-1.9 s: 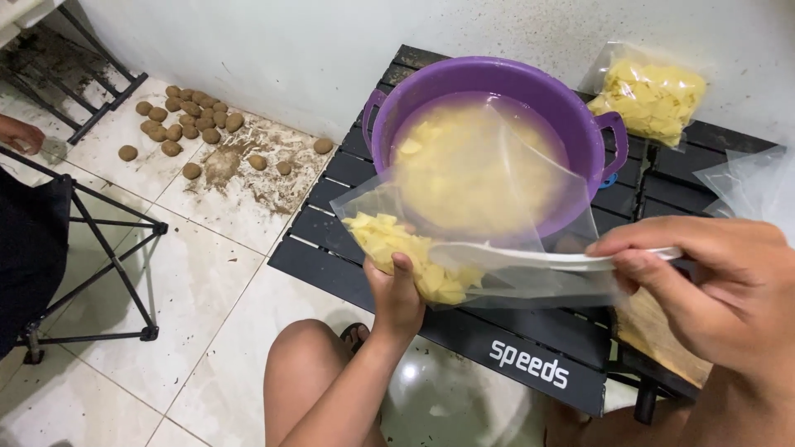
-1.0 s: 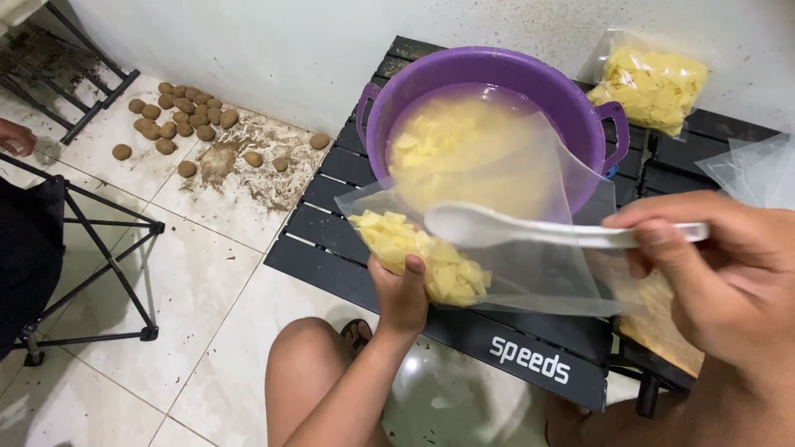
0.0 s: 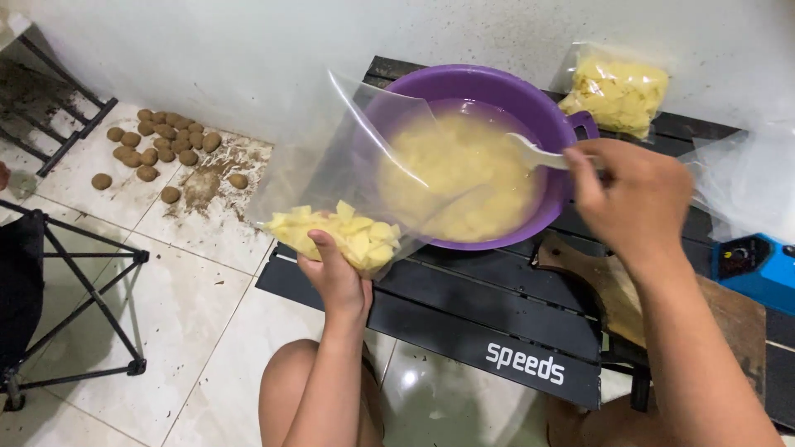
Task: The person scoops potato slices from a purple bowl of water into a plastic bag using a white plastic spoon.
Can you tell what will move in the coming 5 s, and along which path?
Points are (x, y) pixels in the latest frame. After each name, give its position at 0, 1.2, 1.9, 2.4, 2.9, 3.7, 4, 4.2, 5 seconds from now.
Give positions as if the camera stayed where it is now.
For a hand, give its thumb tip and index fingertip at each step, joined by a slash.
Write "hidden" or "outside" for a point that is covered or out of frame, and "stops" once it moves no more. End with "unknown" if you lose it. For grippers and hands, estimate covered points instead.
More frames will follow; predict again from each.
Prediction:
clear plastic bag with potato slices: (354, 186) (329, 170) (358, 179) (360, 182) (342, 176) (360, 184) (366, 191) (387, 203) (409, 199)
white plastic spoon: (553, 159) (480, 184) (540, 210) (548, 190) (528, 199) (554, 184) (564, 171) (586, 152) (612, 149)
spoonful of yellow potato slices: hidden hidden hidden hidden (461, 199) (485, 185) (492, 174) (509, 154) (524, 153)
left hand: (312, 236)/(330, 220) (284, 216)/(310, 201) (311, 231)/(343, 214) (318, 231)/(346, 217) (331, 245)/(335, 215) (349, 243)/(338, 212) (317, 246)/(342, 212) (322, 241)/(358, 216) (342, 239)/(363, 221)
right hand: (592, 142)/(591, 139) (505, 184)/(494, 181) (572, 210)/(566, 195) (594, 175)/(582, 176) (578, 182)/(563, 186) (615, 169)/(602, 170) (630, 159)/(616, 160) (658, 144)/(645, 140) (700, 139)/(686, 130)

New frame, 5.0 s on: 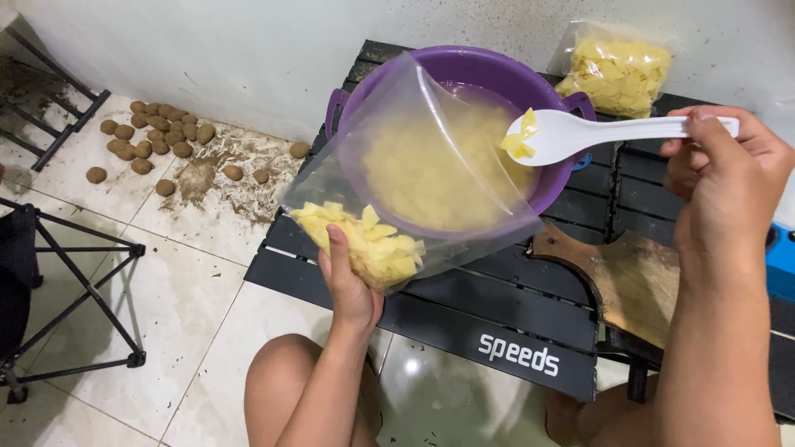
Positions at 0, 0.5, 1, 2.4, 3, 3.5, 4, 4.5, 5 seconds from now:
clear plastic bag with potato slices: (400, 189) (401, 188) (342, 179) (343, 175) (349, 174) (341, 174) (342, 171) (336, 185) (368, 184)
white plastic spoon: (611, 130) (657, 117) (519, 189) (506, 190) (535, 174) (522, 191) (534, 181) (533, 177) (552, 166)
spoonful of yellow potato slices: (519, 138) (544, 124) (447, 215) (446, 203) (469, 187) (448, 209) (457, 191) (461, 185) (476, 171)
left hand: (331, 232)/(354, 212) (331, 231)/(353, 215) (284, 229)/(321, 191) (294, 223)/(337, 204) (279, 234)/(318, 190) (264, 249)/(322, 191) (267, 247)/(326, 192) (271, 254)/(318, 193) (302, 240)/(338, 201)
right hand: (704, 117)/(689, 107) (782, 116)/(754, 96) (578, 158)/(565, 163) (547, 177)/(530, 176) (602, 153)/(588, 153) (573, 173)/(559, 168) (589, 160)/(578, 157) (589, 159)/(579, 155) (617, 150)/(606, 147)

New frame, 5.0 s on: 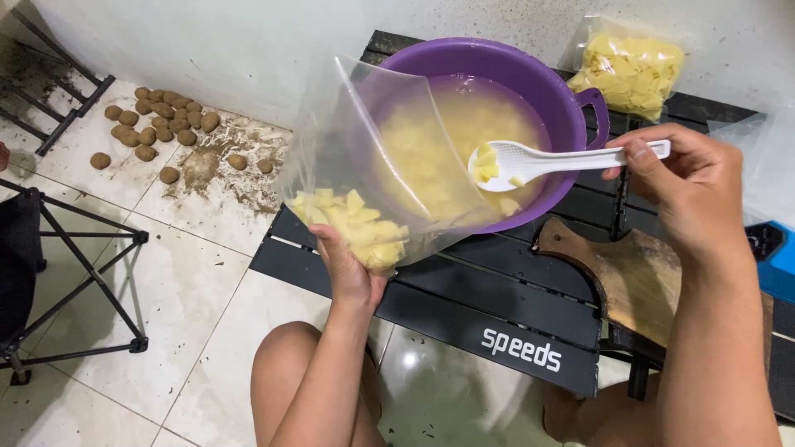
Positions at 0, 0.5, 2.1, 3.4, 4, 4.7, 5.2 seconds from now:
clear plastic bag with potato slices: (375, 176) (405, 183) (468, 237) (403, 178) (457, 230) (445, 218) (444, 214)
white plastic spoon: (562, 161) (612, 145) (499, 242) (674, 149) (533, 249) (555, 242) (515, 242)
spoonful of yellow potato slices: (484, 165) (527, 152) hidden hidden hidden hidden hidden
left hand: (309, 231)/(344, 193) (339, 233)/(365, 213) (380, 253)/(403, 227) (336, 223)/(349, 211) (375, 249)/(366, 226) (360, 245)/(369, 223) (360, 243)/(361, 225)
right hand: (628, 145)/(617, 142) (682, 128)/(670, 122) (556, 239)/(551, 227) (772, 164)/(757, 156) (591, 234)/(579, 228) (620, 222)/(603, 215) (585, 212)/(573, 201)

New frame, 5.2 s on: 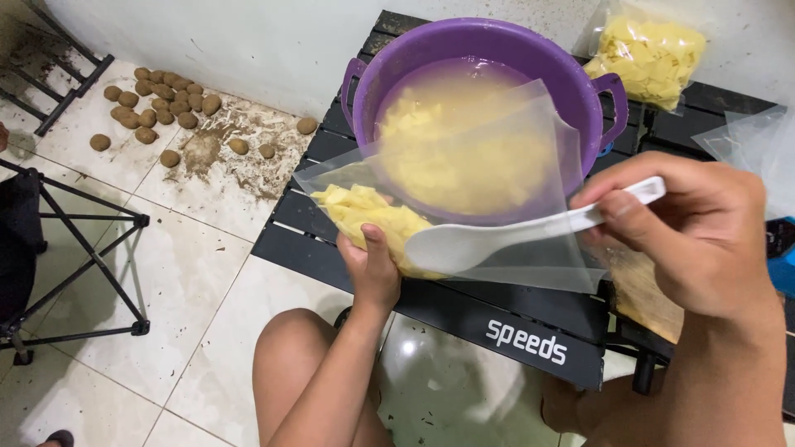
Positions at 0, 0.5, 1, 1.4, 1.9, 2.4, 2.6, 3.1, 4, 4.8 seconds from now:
clear plastic bag with potato slices: (453, 201) (389, 158) (348, 130) (350, 137) (358, 136) (381, 171) (393, 172) (402, 177) (346, 155) (360, 156)
white plastic spoon: (532, 231) (698, 103) (533, 105) (511, 102) (521, 140) (574, 164) (588, 173) (586, 169) (552, 157) (552, 167)
left hand: (367, 229)/(367, 211) (308, 213)/(331, 197) (286, 185)/(328, 160) (286, 180)/(318, 162) (294, 186)/(324, 166) (313, 212)/(350, 194) (326, 212)/(361, 193) (348, 207)/(382, 188) (306, 202)/(326, 168) (312, 202)/(340, 172)
right hand: (608, 200)/(594, 189) outside/(779, 129) (563, 106)/(567, 111) (535, 113)/(541, 112) (555, 154)/(566, 156) (616, 173)/(617, 161) (615, 177)/(617, 179) (615, 167)/(622, 170) (593, 149)/(573, 154) (607, 137)/(581, 154)

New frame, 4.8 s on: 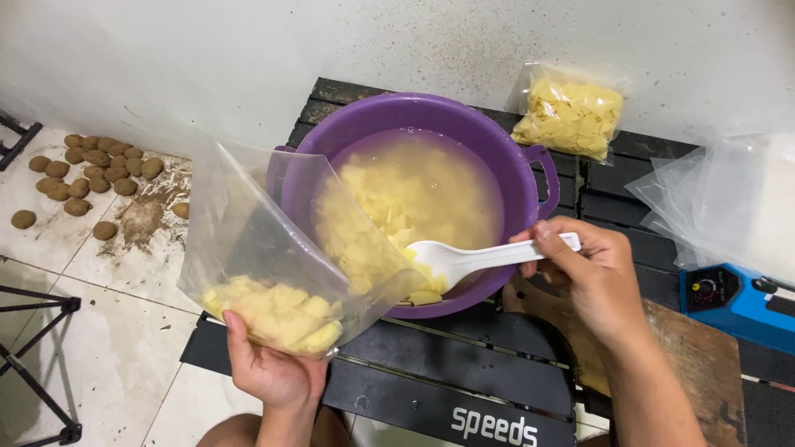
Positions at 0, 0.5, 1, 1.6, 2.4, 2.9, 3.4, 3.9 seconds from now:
white plastic spoon: (487, 257) (495, 254) (487, 252) (480, 246) (457, 259) (455, 274) (457, 269) (473, 252)
left hand: (226, 316)/(260, 276) (236, 314)/(266, 271) (234, 312)/(260, 270) (235, 312)/(263, 270) (235, 315)/(263, 271) (232, 315)/(262, 270) (234, 315)/(264, 275) (213, 324)/(246, 265)
right hand: (537, 228)/(514, 243) (549, 231)/(528, 239) (544, 225)/(521, 235) (535, 224)/(515, 230) (514, 242)/(495, 244) (506, 258)/(489, 262) (512, 252)/(493, 253) (536, 225)/(512, 238)

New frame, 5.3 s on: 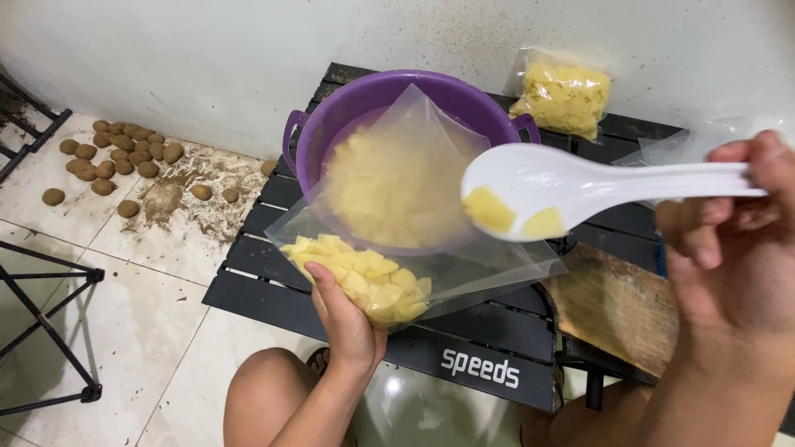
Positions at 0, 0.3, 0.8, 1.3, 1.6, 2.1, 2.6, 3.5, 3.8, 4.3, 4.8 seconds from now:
clear plastic bag with potato slices: (404, 230) (413, 235) (484, 270) (499, 273) (521, 289) (517, 242) (487, 234) (359, 201) (293, 184) (320, 190) (309, 176)
white plastic spoon: (627, 185) (643, 186) (508, 262) (518, 268) (540, 274) (566, 249) (547, 266) (573, 141) (497, 172) (472, 193) (475, 201)
spoonful of yellow potato slices: (507, 215) (531, 213) (419, 282) hidden hidden hidden hidden hidden hidden hidden hidden
left hand: (307, 271)/(351, 241) (312, 273)/(356, 246) (368, 313)/(401, 262) (420, 314)/(428, 279) (472, 367)/(456, 286) (469, 326)/(446, 265) (462, 313)/(423, 247) (326, 273)/(298, 229) (225, 265)/(278, 205) (243, 243)/(268, 208) (239, 238)/(266, 200)
right hand: (761, 151)/(712, 163) outside/(770, 152) (569, 242)/(566, 234) (582, 265)/(579, 242) (631, 259)/(610, 240) (636, 267)/(620, 240) (618, 267)/(609, 250) (651, 129)/(638, 134) (517, 171)/(512, 167) (490, 190)/(483, 203) (508, 190)/(489, 196)

